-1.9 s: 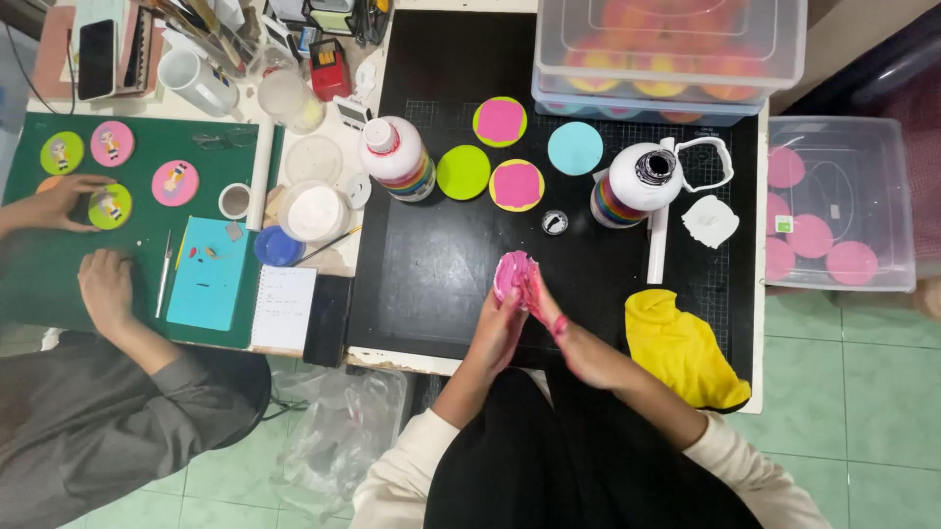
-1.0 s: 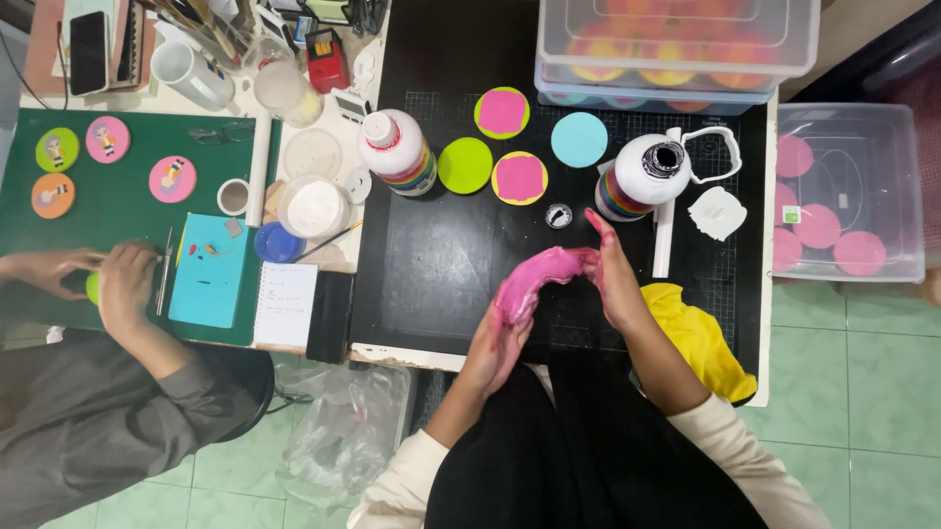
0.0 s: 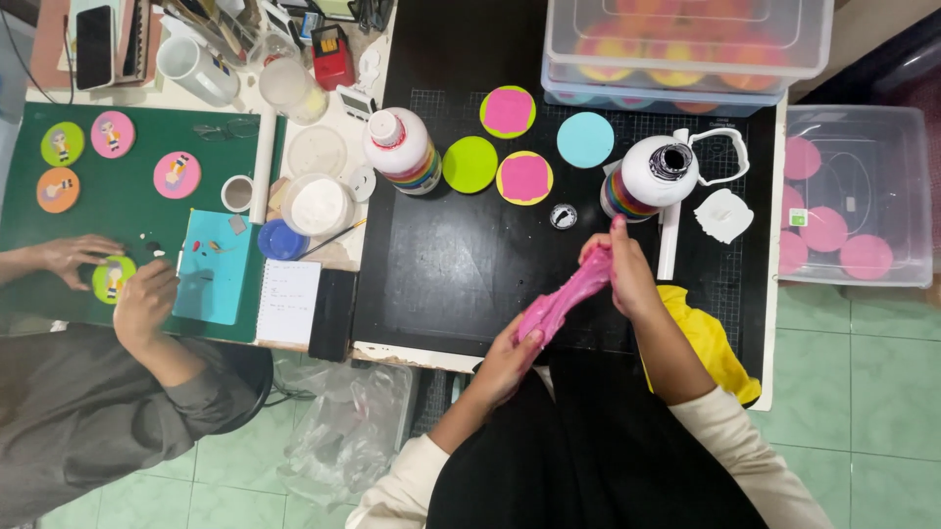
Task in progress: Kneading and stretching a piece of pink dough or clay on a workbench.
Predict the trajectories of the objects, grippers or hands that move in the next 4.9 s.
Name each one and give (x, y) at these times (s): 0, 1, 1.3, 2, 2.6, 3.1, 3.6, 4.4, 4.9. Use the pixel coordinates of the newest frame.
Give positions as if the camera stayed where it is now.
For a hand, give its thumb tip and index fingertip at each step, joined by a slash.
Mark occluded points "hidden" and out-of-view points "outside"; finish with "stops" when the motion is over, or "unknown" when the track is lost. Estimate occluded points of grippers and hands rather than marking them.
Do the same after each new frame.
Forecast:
pink clay lump: (568, 295) (585, 286) (546, 273) (557, 311) (514, 278) (551, 321) (532, 275) (549, 319) (498, 255)
left hand: (543, 324)/(542, 301) (530, 324)/(525, 296) (539, 296)/(541, 273) (558, 326)/(557, 309) (527, 284)/(522, 266) (563, 329)/(560, 331) (523, 306)/(523, 277) (549, 328)/(551, 327) (506, 270)/(497, 248)
right hand: (619, 217)/(582, 262) (661, 261)/(649, 229) (576, 384)/(550, 287) (567, 255)/(561, 292) (542, 342)/(532, 273) (563, 291)/(557, 308) (595, 321)/(572, 239) (562, 279)/(574, 296) (515, 342)/(503, 279)

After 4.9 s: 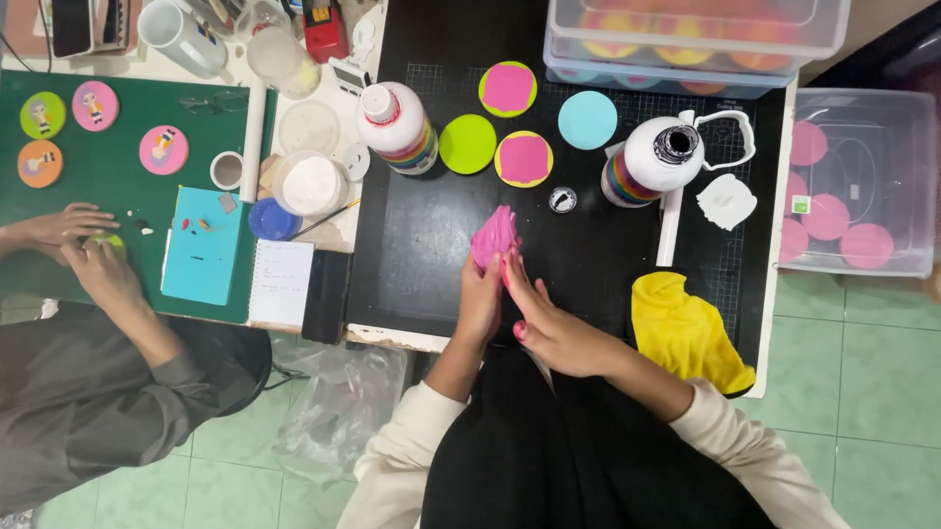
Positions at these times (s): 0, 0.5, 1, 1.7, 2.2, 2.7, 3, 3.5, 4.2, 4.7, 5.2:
pink clay lump: (496, 238) (528, 281) (438, 294) (405, 284) (413, 286) (480, 287) (493, 296) (532, 301) (540, 282) (511, 249) (545, 281)
left hand: (504, 254)/(495, 231) (535, 283)/(533, 290) (426, 302)/(438, 303) (395, 294)/(407, 283) (394, 295)/(412, 276) (485, 308)/(485, 290) (502, 319)/(499, 304) (519, 338)/(522, 307) (540, 290)/(539, 276) (503, 268)/(507, 239) (546, 279)/(552, 297)
right hand: (512, 328)/(501, 262) (523, 276)/(523, 268) (554, 262)/(523, 244) (566, 293)/(536, 253) (572, 324)/(543, 288) (568, 286)/(513, 286) (546, 300)/(527, 279) (573, 247)/(554, 269) (535, 263)/(537, 271) (568, 277)/(529, 224) (555, 248)/(542, 263)

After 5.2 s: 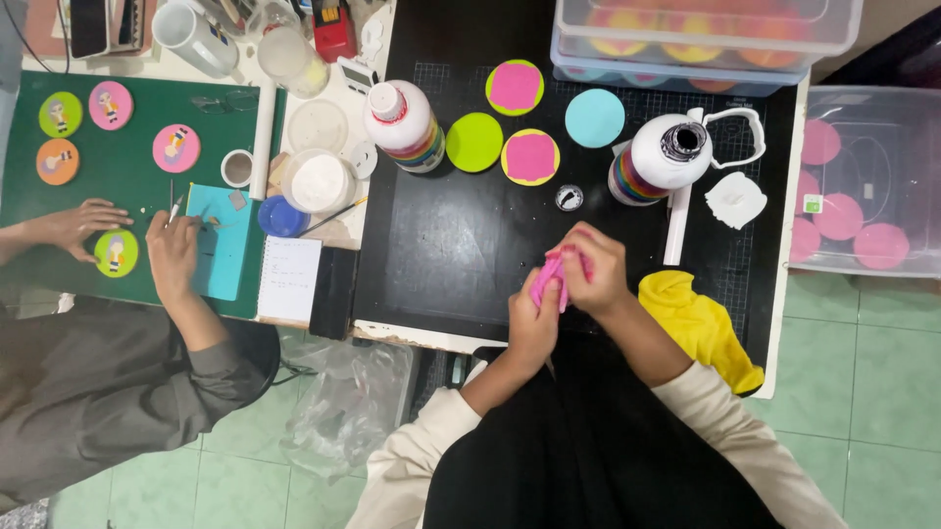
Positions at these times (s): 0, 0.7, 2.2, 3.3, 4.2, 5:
pink clay lump: (551, 279) (543, 253) (565, 301) (519, 257) (584, 301) (545, 251)
left hand: (552, 277)/(558, 295) (542, 253)/(547, 226) (564, 304)/(572, 325) (508, 258)/(525, 237) (569, 339)/(572, 296) (513, 230)/(569, 213)
right hand: (562, 245)/(549, 260) (604, 289)/(574, 242) (600, 266)/(579, 287) (663, 279)/(654, 237) (610, 255)/(610, 268) (542, 279)/(534, 209)

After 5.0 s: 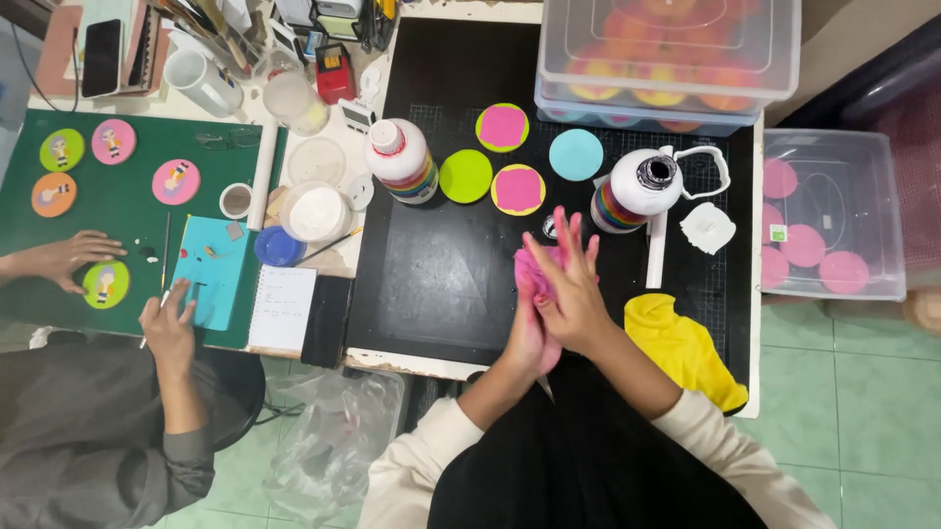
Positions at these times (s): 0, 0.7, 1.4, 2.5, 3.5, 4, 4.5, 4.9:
pink clay lump: (535, 273) (531, 299) (535, 297) (531, 304) (569, 316) (526, 298) (565, 281) (524, 280)
left hand: (504, 255)/(556, 239) (558, 315)/(528, 250) (536, 288)/(548, 261) (498, 319)/(505, 224) (542, 353)/(536, 244) (463, 259)/(452, 189) (555, 317)/(555, 238) (498, 270)/(491, 227)
right hand: (534, 297)/(525, 233) (606, 304)/(589, 226) (559, 323)/(555, 240) (590, 283)/(557, 218) (633, 313)/(611, 200) (537, 334)/(534, 254) (609, 233)/(622, 186) (549, 252)/(553, 211)

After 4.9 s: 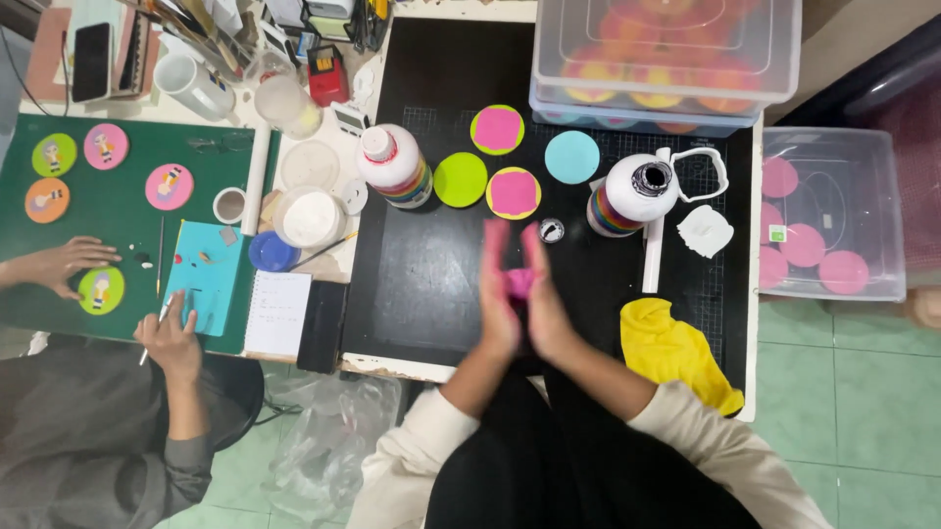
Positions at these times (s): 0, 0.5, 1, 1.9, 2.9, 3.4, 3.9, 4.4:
pink clay lump: (519, 284) (507, 263) (535, 309) (549, 309) (523, 275) (544, 298) (551, 302) (502, 278)
left hand: (493, 275)/(487, 229) (462, 255)/(476, 227) (491, 321)/(494, 300) (551, 330)/(551, 289) (513, 319)/(508, 279) (555, 304)/(554, 300) (551, 331)/(543, 298) (490, 281)/(482, 250)
right hand: (544, 256)/(549, 213) (555, 244)/(574, 193) (571, 308)/(575, 272) (530, 332)/(545, 267) (587, 216)/(570, 270) (514, 337)/(524, 281) (590, 245)/(554, 271) (593, 302)/(596, 259)

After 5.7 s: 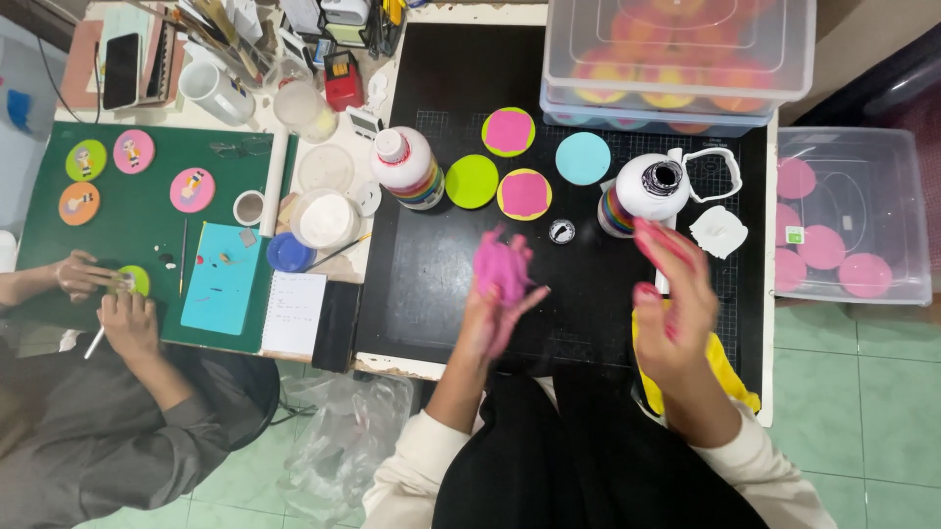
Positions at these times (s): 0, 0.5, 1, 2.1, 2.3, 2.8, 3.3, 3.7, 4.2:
pink clay lump: (501, 269) (556, 315) (531, 316) (522, 321) (602, 303) (576, 286) (521, 290) (557, 298) (537, 285)
left hand: (495, 280)/(486, 230) (517, 306)/(493, 253) (452, 286)/(472, 232) (415, 285)/(414, 215) (572, 384)/(561, 245) (546, 347)/(532, 219) (473, 305)/(464, 184) (549, 346)/(539, 239) (530, 293)/(512, 248)
right hand: (638, 293)/(639, 238) (587, 312)/(552, 287) (547, 335)/(527, 284) (577, 410)/(546, 309) (676, 309)/(633, 192) (640, 278)/(640, 179) (546, 352)/(558, 258) (576, 295)/(571, 229) (605, 224)/(585, 172)

